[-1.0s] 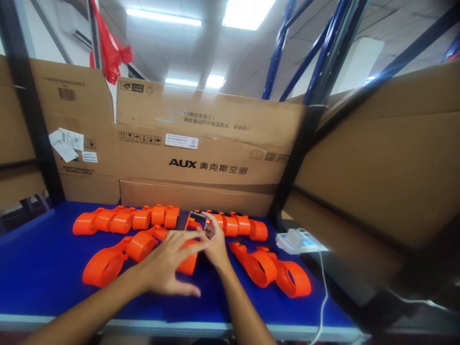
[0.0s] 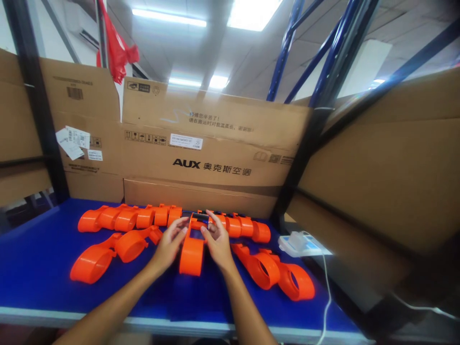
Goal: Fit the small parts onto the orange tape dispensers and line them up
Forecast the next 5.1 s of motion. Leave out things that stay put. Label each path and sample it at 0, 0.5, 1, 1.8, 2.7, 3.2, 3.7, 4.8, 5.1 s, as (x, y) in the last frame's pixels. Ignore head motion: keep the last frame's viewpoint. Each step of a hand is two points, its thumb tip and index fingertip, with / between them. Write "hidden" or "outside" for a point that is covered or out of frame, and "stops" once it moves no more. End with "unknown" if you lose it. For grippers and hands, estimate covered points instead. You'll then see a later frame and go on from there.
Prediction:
orange tape dispenser: (192, 252) (191, 254) (193, 257) (193, 256) (170, 245) (173, 250) (174, 250) (188, 269) (187, 270)
black roller: (201, 218) (194, 218) (196, 219) (194, 219) (215, 238) hidden hidden hidden hidden
small blue plastic flap: hidden hidden hidden hidden (178, 210) (182, 214) (183, 214) (190, 229) (189, 230)
left hand: (186, 227)/(188, 217) (187, 225)/(187, 212) (189, 227)/(188, 214) (191, 226)/(190, 214) (171, 214)/(179, 218) (173, 217)/(178, 221) (175, 217)/(179, 225) (193, 229)/(193, 229) (193, 229)/(193, 231)
right hand: (202, 226)/(206, 210) (200, 229)/(201, 221) (202, 231)/(199, 236) (203, 231)/(204, 241) (210, 239)/(206, 237) (208, 244)/(208, 251) (207, 246)/(201, 252) (198, 237)/(198, 222) (199, 237)/(194, 224)

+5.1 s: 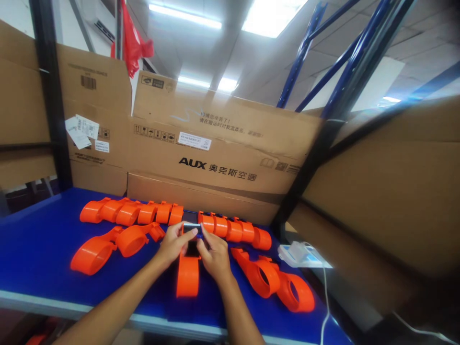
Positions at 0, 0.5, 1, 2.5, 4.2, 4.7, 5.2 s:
orange tape dispenser: (188, 270) (184, 267) (188, 266) (179, 266) (182, 265) (162, 245) hidden
small blue plastic flap: (192, 230) (189, 228) (190, 228) (227, 228) hidden hidden hidden
left hand: (197, 230)/(195, 232) (193, 226)/(192, 227) (196, 230)/(195, 230) (188, 221)/(191, 232) (191, 226)/(192, 227) (168, 212)/(176, 223) unknown
right hand: (201, 239)/(197, 225) (199, 240)/(198, 223) (202, 240)/(199, 223) (227, 227)/(221, 228) (207, 233)/(205, 225) (194, 244)/(197, 239) (196, 239)/(197, 240)

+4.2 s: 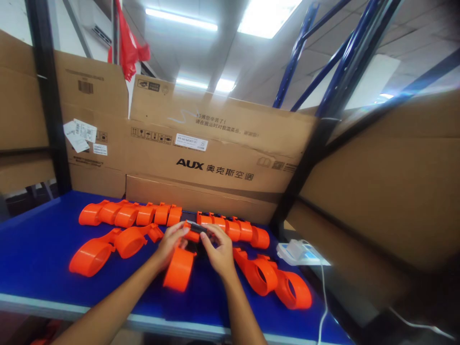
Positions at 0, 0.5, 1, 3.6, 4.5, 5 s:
orange tape dispenser: (180, 265) (160, 245) hidden hidden (188, 231) (169, 250)
left hand: (188, 226)/(190, 227) (166, 212)/(174, 223) unknown
right hand: (204, 232)/(202, 225) (192, 243)/(195, 239) (194, 238)/(195, 240) (183, 241)/(187, 211) (188, 249)/(199, 217) (174, 274)/(180, 225)

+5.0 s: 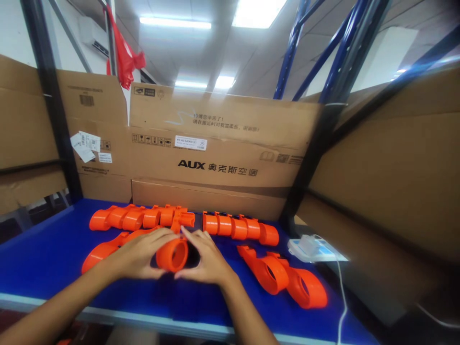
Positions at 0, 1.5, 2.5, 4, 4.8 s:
orange tape dispenser: (173, 251) (145, 253) (142, 249) stops
orange tape dispenser: (211, 223) (211, 223) (208, 223) (182, 235) (191, 259)
black roller: hidden hidden hidden (183, 210) (198, 219)
left hand: (164, 268)/(179, 235) (135, 264)/(158, 239) (189, 219)/(191, 218) (179, 215)/(181, 216) (192, 226)/(193, 217)
right hand: (179, 275)/(183, 226) (205, 232)/(202, 238) (209, 231)/(204, 210) (187, 244)/(187, 220) (202, 232)/(198, 235)

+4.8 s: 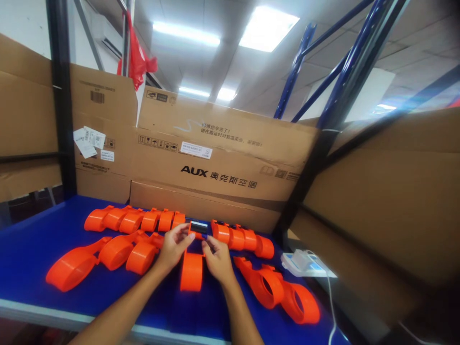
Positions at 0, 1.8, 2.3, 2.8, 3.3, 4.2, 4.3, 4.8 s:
orange tape dispenser: (191, 267) hidden (187, 270) (189, 274) (189, 275) (192, 276) (192, 276) (186, 278)
right hand: (203, 240)/(198, 242) (192, 256)/(193, 261) (201, 241)/(205, 225) (204, 244)/(206, 226) (203, 244)/(204, 226) (204, 246)/(202, 228) (204, 246)/(202, 228) (202, 245)/(201, 233)

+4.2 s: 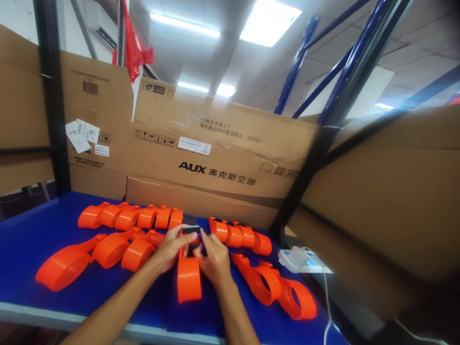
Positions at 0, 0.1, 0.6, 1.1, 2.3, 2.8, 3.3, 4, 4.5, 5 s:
orange tape dispenser: (189, 274) (189, 274) (183, 276) (177, 267) (191, 271) (164, 249) (171, 257) (191, 278) (190, 274) (161, 256)
small blue plastic flap: (191, 230) (191, 230) (191, 232) (225, 233) hidden hidden hidden hidden hidden hidden
thin metal blade: hidden hidden hidden hidden hidden (177, 212) (185, 218) (199, 230) (200, 228) (211, 226)
left hand: (197, 234)/(196, 230) (197, 234)/(195, 230) (194, 230)/(193, 234) (186, 222)/(187, 229) (196, 234)/(195, 227) (169, 214)/(174, 224) (181, 223)/(179, 223) (197, 242)/(197, 232) (196, 239)/(195, 228) (170, 219)/(170, 227)
right hand: (202, 243)/(200, 225) (202, 243)/(200, 225) (199, 243)/(199, 230) (226, 232)/(222, 234) (201, 237)/(202, 229) (198, 244)/(200, 240) (197, 242)/(196, 244) (207, 233)/(205, 231) (209, 231)/(207, 230) (216, 230)/(214, 230)

